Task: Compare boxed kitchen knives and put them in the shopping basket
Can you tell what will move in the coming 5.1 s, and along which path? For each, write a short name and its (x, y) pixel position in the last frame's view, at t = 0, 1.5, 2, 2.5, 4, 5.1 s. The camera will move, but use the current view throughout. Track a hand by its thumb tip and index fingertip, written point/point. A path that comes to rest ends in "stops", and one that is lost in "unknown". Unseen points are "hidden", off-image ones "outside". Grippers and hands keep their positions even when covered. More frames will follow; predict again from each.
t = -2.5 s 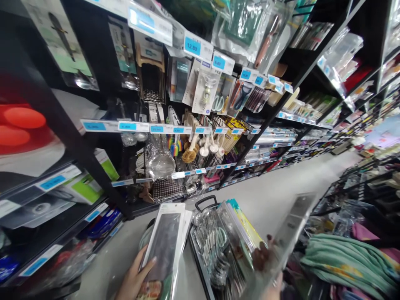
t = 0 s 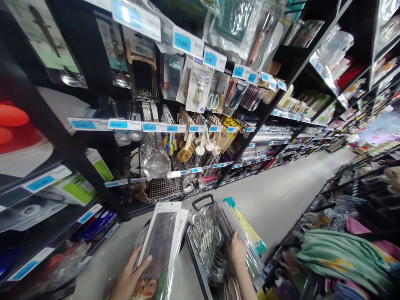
boxed cleaver in white and green pack: hidden (157, 247) (161, 249) (161, 252) (173, 241) (233, 237)
boxed cleaver in white and green pack: hidden (175, 243) (193, 239) hidden (232, 242) hidden
right hand: (235, 242)/(235, 234) (169, 263)/(175, 259) (199, 260)/(189, 254) unknown

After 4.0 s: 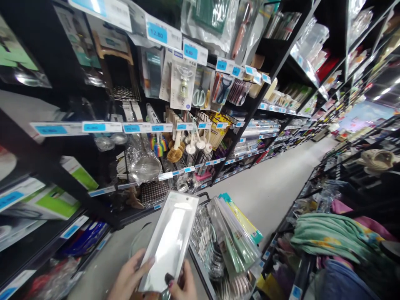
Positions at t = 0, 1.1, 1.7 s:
boxed cleaver in white and green pack: (169, 243) (230, 231) (229, 231)
left hand: (155, 257)/(154, 253) (170, 270)/(172, 249) (171, 269)/(172, 249)
right hand: (173, 280)/(174, 258) (227, 232)/(226, 229) (224, 243)/(229, 239)

